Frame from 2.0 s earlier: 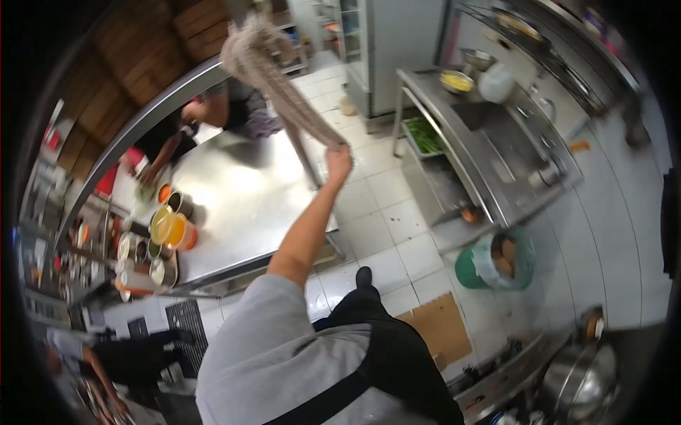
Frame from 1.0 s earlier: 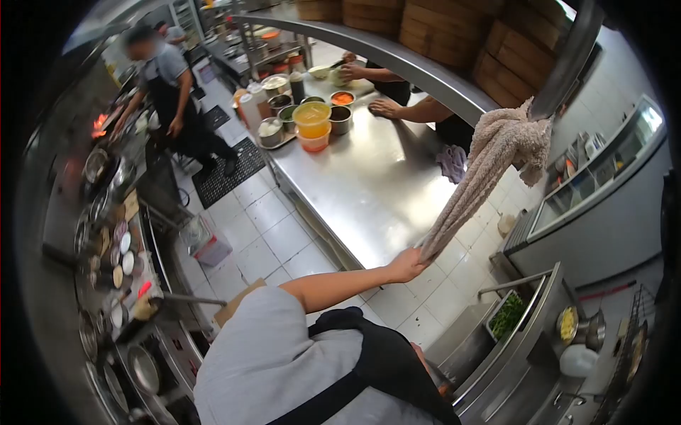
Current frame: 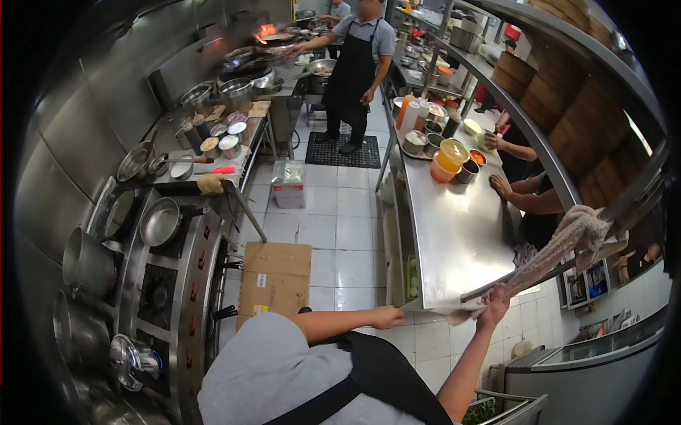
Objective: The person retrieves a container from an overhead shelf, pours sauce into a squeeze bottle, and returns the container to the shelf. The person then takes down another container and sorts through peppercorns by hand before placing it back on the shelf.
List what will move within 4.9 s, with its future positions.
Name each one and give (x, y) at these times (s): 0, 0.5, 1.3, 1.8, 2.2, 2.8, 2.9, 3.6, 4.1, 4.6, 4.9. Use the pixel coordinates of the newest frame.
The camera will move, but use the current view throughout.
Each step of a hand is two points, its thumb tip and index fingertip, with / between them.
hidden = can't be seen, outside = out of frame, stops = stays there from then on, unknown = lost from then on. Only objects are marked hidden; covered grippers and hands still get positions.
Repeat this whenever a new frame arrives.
beige towel: (547, 255) (540, 235) (542, 225) stops
left hand: (399, 323)/(396, 321) (272, 306)/(270, 307) (267, 283)/(263, 287) (297, 285)/(293, 286) (296, 296)/(292, 297) stops
right hand: (501, 284)/(497, 285) (470, 259)/(468, 260) (436, 242)/(444, 236) (414, 227)/(421, 217) stops

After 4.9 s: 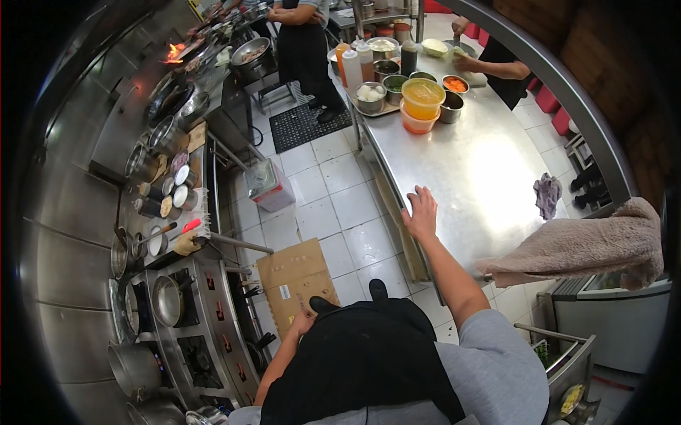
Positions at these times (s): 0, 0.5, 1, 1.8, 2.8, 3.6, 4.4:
left hand: (314, 317)/(313, 317) (314, 317)/(311, 316) (315, 316)/(313, 316) (316, 318)/(313, 318) (315, 316)/(313, 317) (314, 314)/(313, 315) (328, 321)/(322, 322)

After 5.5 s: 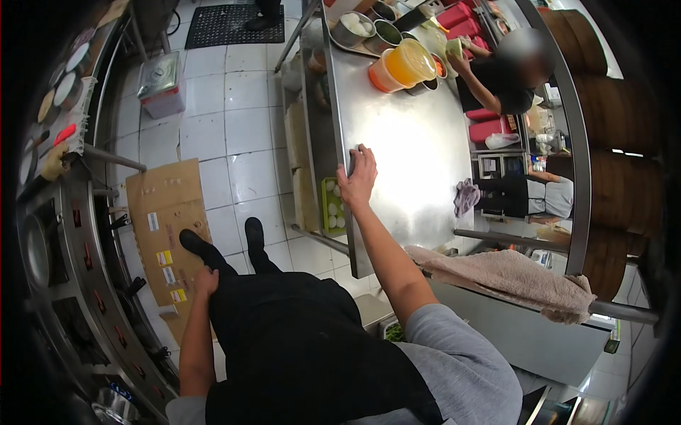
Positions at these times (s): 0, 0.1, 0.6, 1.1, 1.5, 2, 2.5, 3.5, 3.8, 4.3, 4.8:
left hand: (216, 270)/(210, 271) (215, 270)/(210, 272) (214, 269)/(209, 271) (213, 267)/(208, 270) (212, 267)/(207, 270) (189, 243)/(184, 244) (199, 235)/(195, 225) outside outside outside outside
right hand: (343, 168)/(354, 152) (342, 167)/(354, 152) (343, 167)/(354, 151) (343, 167)/(354, 152) (343, 168)/(355, 152) (342, 167)/(355, 152) (276, 278)/(288, 265) outside (377, 423)/(379, 419) (375, 411)/(370, 410) (375, 415)/(367, 415)

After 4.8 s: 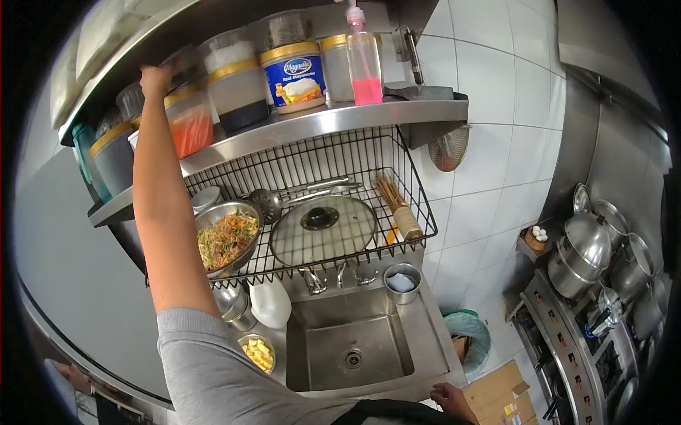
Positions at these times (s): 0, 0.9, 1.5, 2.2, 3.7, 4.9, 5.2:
clear plastic tub of peppercorns: (183, 68) (347, 226) hidden hidden hidden hidden hidden
clear round plastic lid: (181, 55) (337, 188) hidden hidden hidden hidden hidden
left hand: (179, 58)/(150, 64) (313, 267)/(279, 217) unknown
right hand: (432, 396)/(435, 388) (475, 408)/(483, 368) unknown

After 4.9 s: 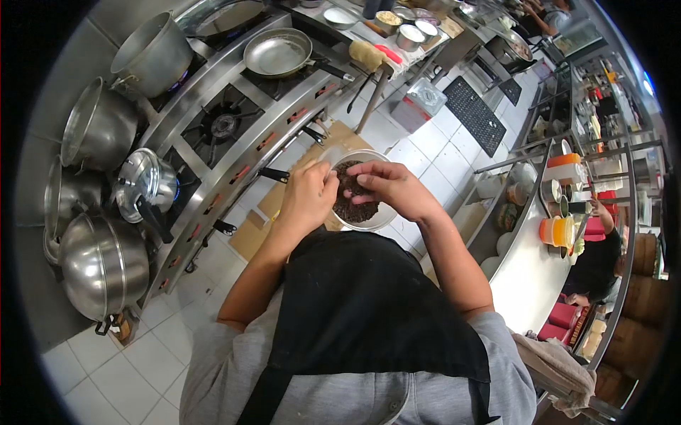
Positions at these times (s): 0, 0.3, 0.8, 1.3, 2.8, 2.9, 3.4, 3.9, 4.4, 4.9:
clear plastic tub of peppercorns: (360, 192) (351, 185) (342, 189) (320, 185) (288, 103) (286, 94) (272, 77) (241, 86) (221, 101) (288, 51)
clear round plastic lid: (332, 159) hidden hidden hidden (260, 116) (258, 99) (249, 74) (223, 86) (198, 104) hidden
left hand: (333, 173)/(323, 180) (324, 168)/(311, 174) (316, 171)/(306, 178) (295, 169)/(285, 175) (257, 90)/(250, 100) (257, 83)/(249, 92) (242, 73)/(239, 82) (219, 87)/(217, 95) (198, 103)/(196, 112) (268, 37)/(261, 43)
right hand: (362, 181)/(351, 176) (370, 176)/(354, 168) (362, 172)/(346, 169) (333, 181)/(325, 172) (266, 56)/(274, 66) (265, 54)/(272, 64) (239, 9)/(243, 17) outside outside (295, 0)/(292, 8)

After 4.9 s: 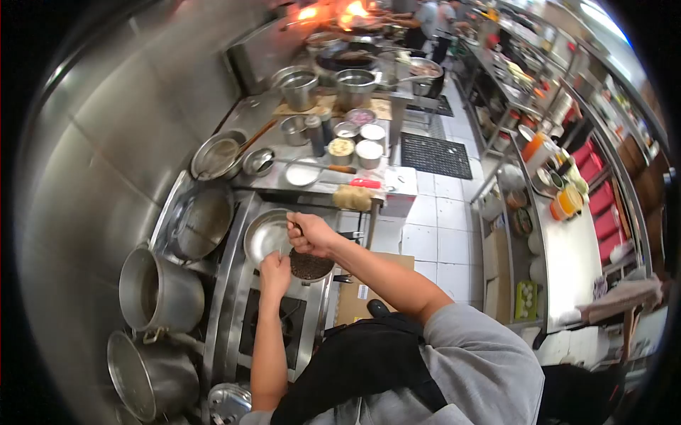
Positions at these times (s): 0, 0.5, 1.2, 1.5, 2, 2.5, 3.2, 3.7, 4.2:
clear plastic tub of peppercorns: (312, 260) (383, 230) (372, 236) (364, 238) (357, 243) (337, 251) (288, 213) (271, 242) (263, 302)
clear round plastic lid: hidden hidden hidden hidden hidden (321, 266) (280, 313) (265, 310) (246, 314)
left hand: (284, 258)/(281, 264) (356, 217)/(351, 221) (349, 224)/(340, 232) (343, 231)/(335, 240) (337, 236)/(330, 246) (313, 253)/(311, 261) (264, 307)/(270, 308) (249, 303)/(259, 302) (246, 313)/(246, 313)
right hand: (288, 213)/(293, 225) (374, 175)/(375, 187) (369, 225)/(365, 221) (370, 250)/(361, 240) (364, 246)/(357, 234) (357, 240)/(343, 236) (304, 212)/(305, 202) (284, 243)/(288, 229) (274, 292)/(270, 281)

